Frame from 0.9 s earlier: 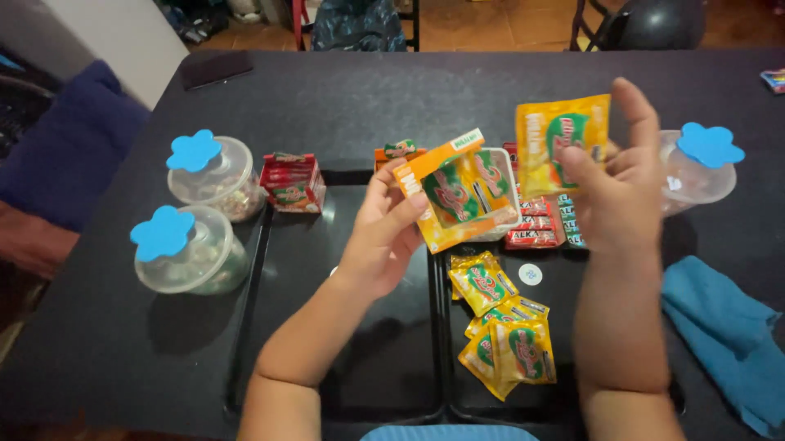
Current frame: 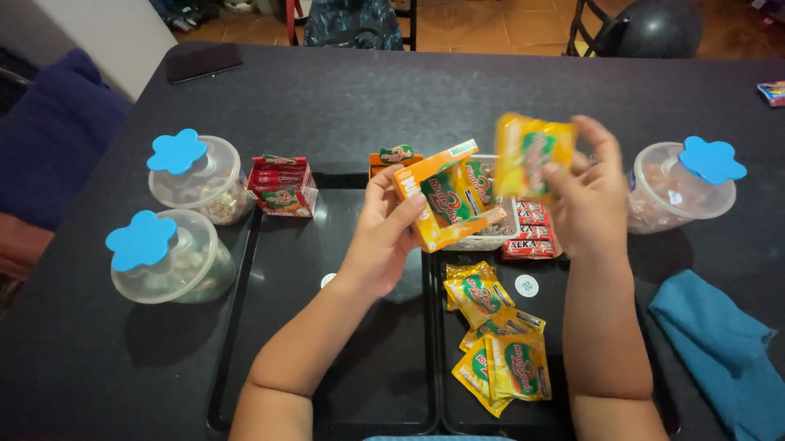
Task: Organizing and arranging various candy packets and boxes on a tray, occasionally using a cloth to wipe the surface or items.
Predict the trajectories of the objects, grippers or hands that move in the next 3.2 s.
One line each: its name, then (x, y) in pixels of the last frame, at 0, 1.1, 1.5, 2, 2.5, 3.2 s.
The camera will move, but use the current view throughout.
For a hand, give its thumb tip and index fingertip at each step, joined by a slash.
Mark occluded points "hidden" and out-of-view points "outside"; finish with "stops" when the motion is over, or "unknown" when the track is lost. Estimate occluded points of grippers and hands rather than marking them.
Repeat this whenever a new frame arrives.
orange-yellow candy display box: (446, 196) (456, 214) (448, 201) (455, 203) (455, 206) (420, 187)
bunch of yellow candy packets: (534, 156) (474, 214) (518, 157) (467, 200) (459, 208) (421, 190)
left hand: (421, 199)/(402, 171) (445, 218)/(416, 181) (415, 197)/(400, 172) (428, 202)/(412, 181) (421, 203)/(414, 186) (405, 195)/(380, 160)
right hand: (540, 171)/(573, 125) (481, 209)/(465, 186) (526, 165)/(522, 149) (490, 194)/(499, 163) (510, 208)/(490, 164) (465, 365)/(450, 307)

